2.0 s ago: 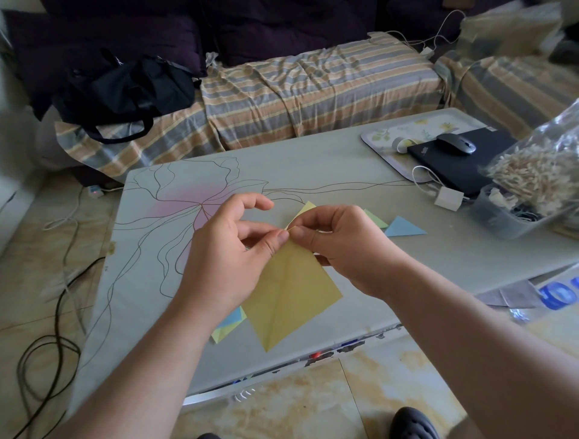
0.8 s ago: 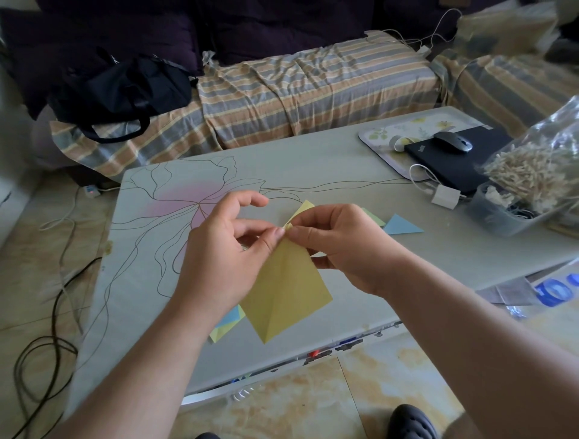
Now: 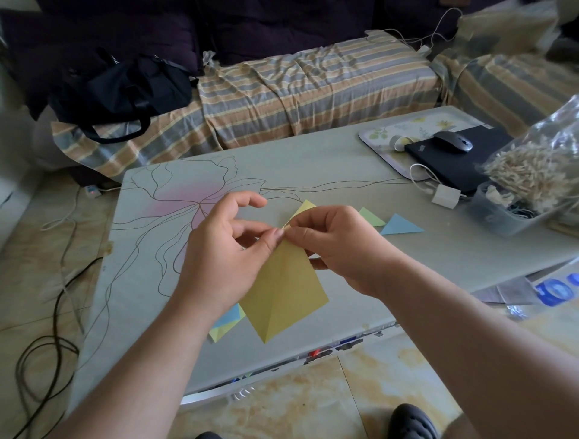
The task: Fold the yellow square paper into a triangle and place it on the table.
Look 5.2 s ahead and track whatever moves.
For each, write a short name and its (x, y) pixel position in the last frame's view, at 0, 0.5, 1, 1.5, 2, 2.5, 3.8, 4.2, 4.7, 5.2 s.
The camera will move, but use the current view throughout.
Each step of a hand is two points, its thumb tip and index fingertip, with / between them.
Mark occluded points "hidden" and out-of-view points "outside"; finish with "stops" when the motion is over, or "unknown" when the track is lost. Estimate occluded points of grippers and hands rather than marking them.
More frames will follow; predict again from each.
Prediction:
yellow square paper: (282, 286) (289, 287) (301, 271) (273, 268) (268, 265) (273, 258) (277, 262) (283, 255) (290, 249) (298, 231)
left hand: (281, 230)/(264, 208) (276, 232)/(279, 238) (283, 231)/(281, 226) (273, 234)/(270, 224) (278, 242)/(274, 233) (278, 238)/(271, 226) (286, 238)/(289, 242) (281, 233)/(280, 239) (273, 234)/(273, 238) (265, 225)/(269, 232)
right hand: (288, 232)/(286, 240) (293, 237)/(297, 245) (316, 216)/(320, 229) (318, 239)/(312, 227) (301, 238)/(305, 234) (309, 230)/(318, 225) (295, 236)/(299, 242) (305, 225)/(310, 235) (316, 217)/(319, 228) (317, 203)/(317, 207)

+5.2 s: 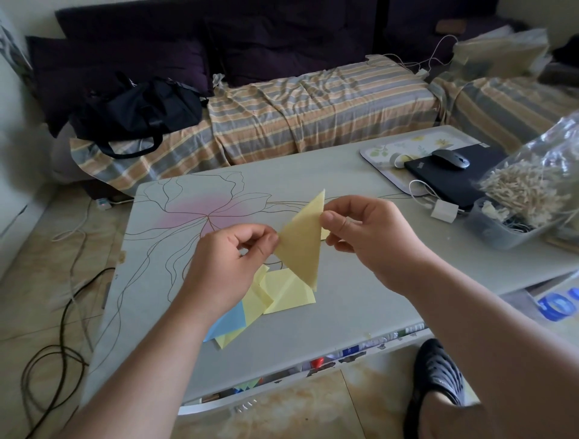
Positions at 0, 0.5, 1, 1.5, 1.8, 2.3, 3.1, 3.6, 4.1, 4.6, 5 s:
yellow square paper: (303, 241) (308, 249) (305, 271) (304, 263) (299, 257) (288, 248) (273, 238) (276, 238) (287, 248) (313, 251) (313, 276)
left hand: (272, 234)/(276, 241) (284, 252)/(285, 252) (293, 227)/(297, 231) (289, 215)/(297, 220) (282, 211)/(287, 220) (267, 207)/(272, 214) (241, 202)/(245, 208) (242, 204)/(246, 212) (254, 229)/(253, 231) (280, 236)/(284, 239) (297, 251)/(299, 256)
right hand: (320, 215)/(320, 219) (315, 221)/(316, 230) (301, 235)/(304, 244) (299, 223)/(300, 235) (300, 225)/(302, 236) (303, 230)/(306, 242) (316, 233)/(315, 242) (321, 233)/(331, 244) (292, 261)/(298, 235) (306, 236)/(310, 240) (303, 256)/(301, 258)

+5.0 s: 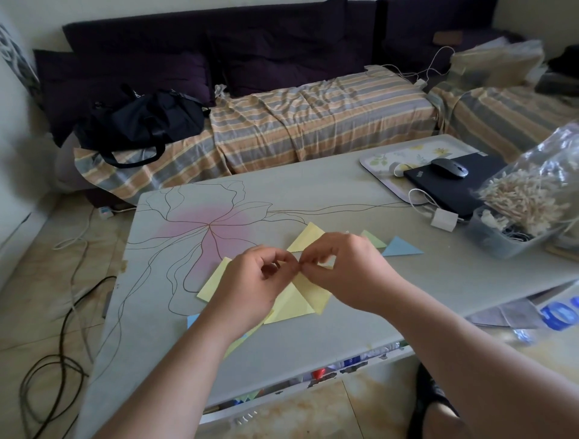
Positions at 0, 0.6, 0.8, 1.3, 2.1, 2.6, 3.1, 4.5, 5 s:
yellow square paper: (313, 286) (289, 251) (277, 228) (310, 226) (312, 222) (297, 217) (283, 218) (294, 232) (300, 214)
left hand: (297, 262)/(299, 267) (253, 247)/(254, 248) (246, 241)/(244, 243) (283, 252)/(287, 251) (282, 244)/(284, 263) (268, 238)/(269, 259) (258, 239)/(264, 253) (252, 249)/(260, 259) (260, 230)/(264, 232)
right hand: (303, 266)/(301, 269) (328, 234)/(333, 243) (314, 245)/(328, 264) (290, 252)/(299, 264) (299, 244)/(313, 254) (325, 225)/(338, 232) (341, 222)/(342, 225) (335, 234)/(331, 240) (340, 222)/(336, 230)

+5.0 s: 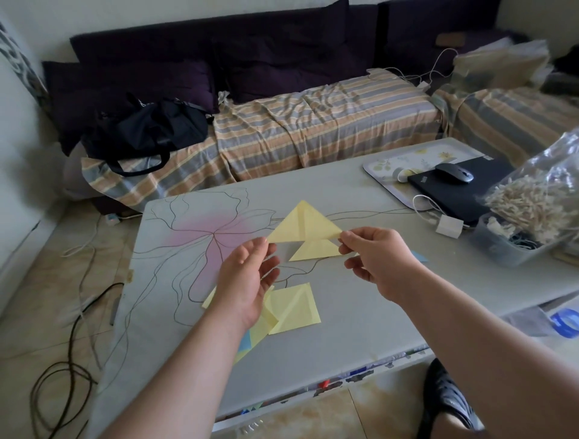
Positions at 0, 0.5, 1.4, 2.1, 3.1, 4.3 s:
yellow square paper: (303, 225) (278, 231) (255, 244) stops
yellow square paper: (210, 299) (210, 299) (242, 285) (232, 252) (253, 241) (265, 268)
left hand: (264, 241)/(268, 243) (247, 247)/(244, 248) (232, 284)/(220, 280) (215, 222)/(212, 215) (249, 254)/(245, 245) (251, 260)/(247, 236)
right hand: (344, 232)/(340, 241) (304, 242)/(303, 247) (282, 281)/(276, 277) (278, 239)/(277, 230) (314, 252)/(316, 235) (293, 272)/(293, 260)

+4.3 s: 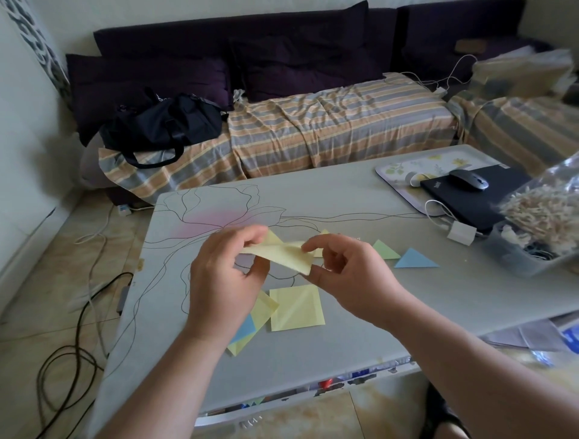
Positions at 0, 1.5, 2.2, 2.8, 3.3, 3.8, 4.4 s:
yellow square paper: (281, 255) (290, 249) (298, 237) (311, 232) (310, 236) (307, 234) (331, 274)
left hand: (262, 253)/(260, 228) (263, 253)/(263, 237) (266, 250)/(269, 243) (285, 252)/(283, 249) (280, 251)/(280, 242) (275, 246)/(276, 242) (294, 264)/(297, 258)
right hand: (303, 267)/(304, 255) (309, 273)/(293, 249) (309, 249)/(310, 260) (318, 237)/(325, 251) (319, 235)/(330, 251) (321, 230)/(347, 257) (316, 256)/(317, 234)

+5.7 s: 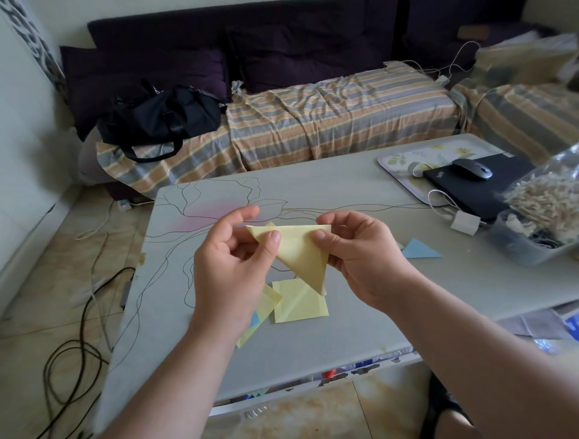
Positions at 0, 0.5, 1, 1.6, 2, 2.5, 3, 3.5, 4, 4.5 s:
left hand: (273, 232)/(259, 212) (275, 233)/(262, 212) (278, 233)/(273, 223) (271, 232)/(269, 222) (266, 233)/(253, 218) (279, 236)/(270, 222) (281, 243)/(284, 237) (282, 240)/(281, 232) (280, 241)/(282, 233) (287, 243)/(289, 237)

